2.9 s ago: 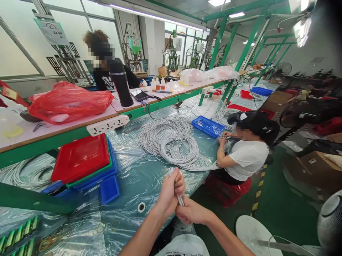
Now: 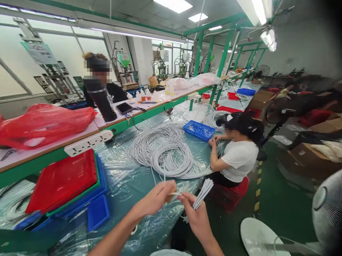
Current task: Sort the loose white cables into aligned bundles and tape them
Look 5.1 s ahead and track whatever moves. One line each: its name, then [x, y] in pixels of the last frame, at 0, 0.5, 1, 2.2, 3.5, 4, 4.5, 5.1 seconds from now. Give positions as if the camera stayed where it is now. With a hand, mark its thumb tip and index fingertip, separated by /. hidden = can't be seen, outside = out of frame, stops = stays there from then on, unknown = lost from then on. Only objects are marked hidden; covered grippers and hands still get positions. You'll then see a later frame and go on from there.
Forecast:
bundle of white cables: [199, 201] [215, 204] [231, 208] [210, 210] [224, 198] hidden hidden [292, 228]
pair of white cables: [159, 179] [176, 182] [175, 189] [176, 188] [182, 189] [299, 254] outside hidden
left hand: [174, 184]/[172, 201] [202, 184]/[205, 199] [208, 198]/[212, 203] [204, 192]/[210, 196] [194, 203]/[191, 206] unknown

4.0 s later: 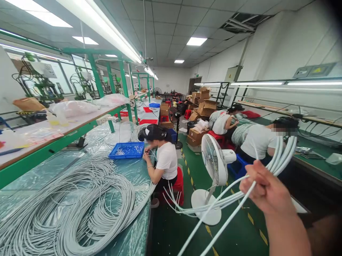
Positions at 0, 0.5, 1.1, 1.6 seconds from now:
bundle of white cables: [262, 178] [257, 191] [196, 214] [193, 214]
pair of white cables: [206, 231] [231, 238] hidden hidden
right hand: [255, 160]/[263, 184] [238, 178]/[251, 204] [181, 210]/[186, 233] [185, 199]/[184, 200]

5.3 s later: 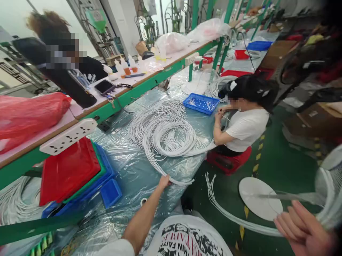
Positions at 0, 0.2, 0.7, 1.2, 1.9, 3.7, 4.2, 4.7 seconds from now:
bundle of white cables: [278, 232] [293, 250] [311, 249] [272, 220] [230, 191] hidden outside [231, 192]
loose white cable: [163, 176] [161, 172] [167, 170] [182, 171] [193, 179] hidden hidden hidden
loose white cable: hidden hidden hidden hidden hidden [169, 170] [170, 166] [181, 174]
left hand: [170, 173]/[170, 175] [172, 175]/[169, 177] [181, 176]/[179, 174] [198, 179]/[199, 183] [216, 194]/[225, 187] [182, 174]/[180, 170] [183, 169]/[183, 173] [204, 187]/[204, 190]
right hand: [285, 203]/[303, 234] [304, 215]/[325, 255] [295, 219]/outside [265, 195]/[260, 211] [223, 180]/[212, 182] unknown

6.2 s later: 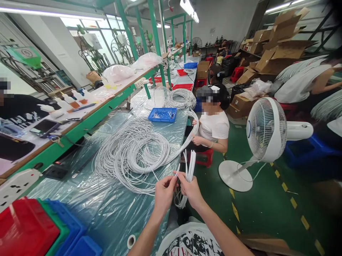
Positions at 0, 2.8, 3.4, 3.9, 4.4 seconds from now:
bundle of white cables: [189, 181] hidden [227, 199] [207, 183] [184, 179]
loose white cable: hidden [150, 189] [151, 185] [147, 179] [155, 181]
left hand: [177, 176]/[180, 181] [162, 191]/[160, 188] [157, 187]/[158, 187] [150, 181]/[153, 183] [171, 180]/[175, 191]

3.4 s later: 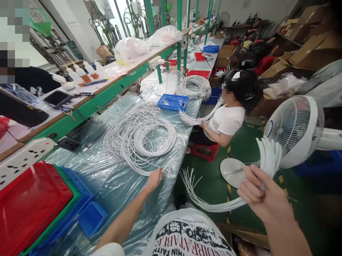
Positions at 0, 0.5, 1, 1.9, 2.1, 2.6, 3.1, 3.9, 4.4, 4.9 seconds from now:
bundle of white cables: [243, 199] [222, 180] [195, 171] [198, 173] [199, 172] [189, 170] [199, 167] [243, 213] hidden hidden
loose white cable: [155, 169] [154, 164] [165, 167] [161, 172] [161, 172] [163, 170] [173, 164] hidden hidden hidden
left hand: [161, 172]/[162, 172] [156, 166]/[159, 168] [181, 170]/[183, 180] [174, 178]/[178, 181] [174, 178]/[177, 181] [182, 171]/[185, 177] [180, 180]/[182, 166] [223, 222]/[222, 214] [167, 173]/[165, 170] [162, 171]/[161, 170]
right hand: [250, 164]/[258, 186] [212, 159]/[214, 173] [183, 161]/[178, 164] [189, 157]/[185, 160] [191, 156]/[186, 160] [180, 158]/[176, 167] [196, 153]/[186, 164] unknown

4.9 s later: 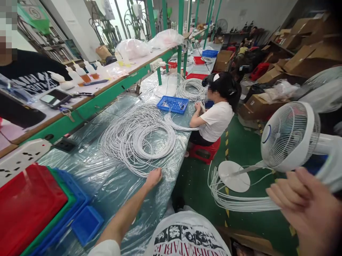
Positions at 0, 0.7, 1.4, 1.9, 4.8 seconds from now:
bundle of white cables: hidden [228, 188] [202, 175] [187, 177] hidden
loose white cable: [155, 169] [151, 166] [163, 172] [177, 164] hidden
left hand: [161, 174]/[161, 173] [155, 166]/[157, 167] [182, 176]/[183, 180] [179, 165]/[179, 167] [160, 173]/[157, 169]

